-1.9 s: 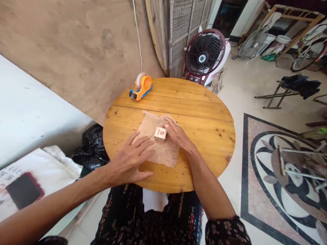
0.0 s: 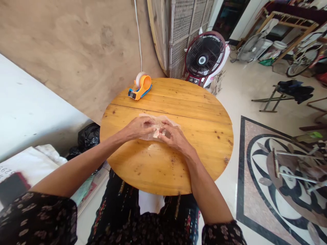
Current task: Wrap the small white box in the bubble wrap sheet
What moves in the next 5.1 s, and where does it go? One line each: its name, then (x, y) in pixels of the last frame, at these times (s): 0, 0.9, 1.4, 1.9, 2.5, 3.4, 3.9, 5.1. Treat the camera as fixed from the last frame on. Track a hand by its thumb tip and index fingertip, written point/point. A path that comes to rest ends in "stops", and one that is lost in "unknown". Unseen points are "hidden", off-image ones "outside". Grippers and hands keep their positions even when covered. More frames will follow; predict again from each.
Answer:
small white box: (157, 133) (158, 134) (157, 134) (161, 133) (163, 133) (163, 134) (165, 135) (166, 136)
bubble wrap sheet: (158, 129) (157, 127) (157, 127) (161, 127) (162, 126) (162, 127) (167, 128) (168, 131)
left hand: (155, 128)/(155, 126) (153, 132)/(150, 132) (155, 129)/(155, 129) (159, 133)/(160, 134) (159, 134)/(161, 135) (159, 134)/(164, 133) (160, 135)/(166, 133) (160, 136)/(166, 136)
right hand: (160, 137)/(158, 133) (160, 137)/(157, 123) (160, 136)/(155, 128) (160, 136)/(157, 125) (160, 137)/(162, 117) (163, 141)/(160, 120) (171, 127)/(171, 115) (174, 135)/(177, 142)

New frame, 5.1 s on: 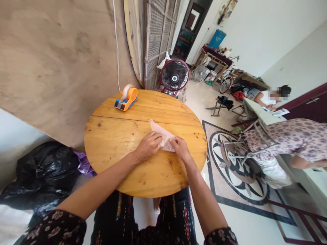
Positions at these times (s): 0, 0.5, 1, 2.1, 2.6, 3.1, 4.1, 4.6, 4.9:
left hand: (159, 142)/(164, 141) (159, 142)/(164, 139) (159, 142)/(164, 140) (159, 142)/(164, 139) (158, 142)/(164, 140) (161, 143)/(166, 143) (160, 142)/(165, 141) (159, 140)/(162, 141) (158, 146)/(165, 134)
right hand: (170, 139)/(172, 145) (168, 139)/(169, 140) (166, 140)/(168, 141) (168, 141)/(168, 132) (169, 145)/(173, 136) (170, 141)/(171, 136) (171, 140)/(172, 135) (166, 137)/(168, 130) (166, 139)/(167, 129)

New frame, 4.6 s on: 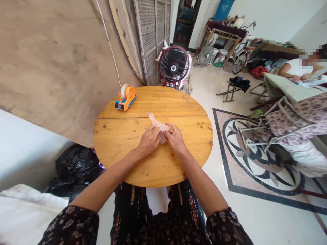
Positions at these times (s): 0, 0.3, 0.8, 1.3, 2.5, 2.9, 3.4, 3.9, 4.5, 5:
bubble wrap sheet: (161, 130) (159, 129) (158, 129) (157, 126) (156, 125) (158, 125) (164, 123) (167, 123) stops
left hand: (157, 135)/(160, 135) (156, 141)/(161, 128) (155, 139)/(158, 137) (162, 137)/(158, 139) (157, 136)/(159, 137) (157, 137)/(159, 138) (158, 138)/(159, 139) (159, 136)/(160, 137) stops
right hand: (164, 131)/(166, 123) (164, 132)/(165, 123) (165, 134)/(165, 124) (167, 136)/(163, 121) (160, 129)/(160, 118) (163, 119)/(162, 116) (170, 115)/(171, 117) (172, 117)/(172, 117) (170, 114)/(170, 116) (171, 114)/(170, 115)

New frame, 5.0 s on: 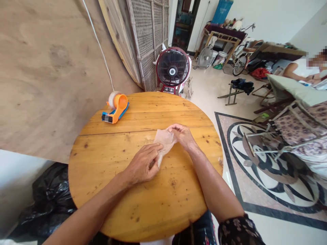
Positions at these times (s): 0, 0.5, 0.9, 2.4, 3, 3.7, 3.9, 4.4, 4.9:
right hand: (169, 130)/(169, 132) (170, 131)/(168, 131) (169, 134)/(167, 127) (170, 114)/(170, 116) (178, 141)/(172, 140) (166, 136)/(161, 140) (164, 135)/(163, 139) (162, 139)/(157, 127) (161, 141)/(161, 140)

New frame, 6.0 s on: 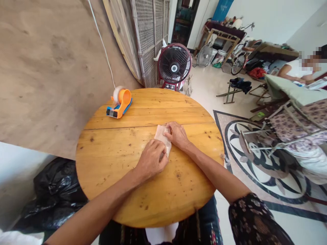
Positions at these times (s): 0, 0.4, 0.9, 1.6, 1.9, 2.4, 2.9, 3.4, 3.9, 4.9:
small white box: hidden hidden (163, 154) (163, 155) (163, 155) (165, 153) (164, 155) (162, 157) (161, 156) (162, 162)
bubble wrap sheet: (163, 139) (163, 138) (162, 141) (162, 139) (163, 139) (164, 145) (163, 150) (161, 154) (161, 155) (162, 160)
left hand: (163, 154)/(166, 154) (163, 154)/(165, 155) (165, 159)/(165, 156) (162, 159)/(165, 156) (162, 159)/(165, 156) (164, 158)/(166, 154) (162, 157)/(165, 153) (162, 157)/(160, 157) (159, 158)/(162, 145) (159, 163)/(161, 154)
right hand: (165, 133)/(166, 128) (163, 133)/(164, 127) (164, 132)/(165, 129) (163, 128)/(165, 126) (163, 127)/(166, 125) (167, 136)/(168, 135) (163, 146)/(169, 143) (164, 156)/(168, 157) (167, 158)/(163, 159) (171, 164)/(163, 159)

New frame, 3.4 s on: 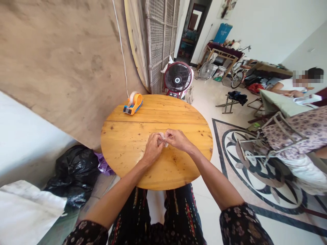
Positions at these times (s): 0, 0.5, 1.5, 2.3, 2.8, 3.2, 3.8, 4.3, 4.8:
left hand: (164, 142)/(162, 141) (161, 143)/(164, 133) (161, 145)/(163, 140) (160, 132)/(159, 134) (160, 132)/(158, 130) (162, 136)/(162, 133) (163, 136)/(161, 134) (163, 136)/(162, 134) (163, 138)/(162, 136)
right hand: (165, 140)/(168, 140) (167, 142)/(164, 142) (170, 147)/(164, 143) (165, 135)/(164, 130) (163, 134)/(166, 127) (164, 135)/(166, 126) (165, 138)/(164, 132) (166, 133)/(164, 131) (165, 132)/(163, 130)

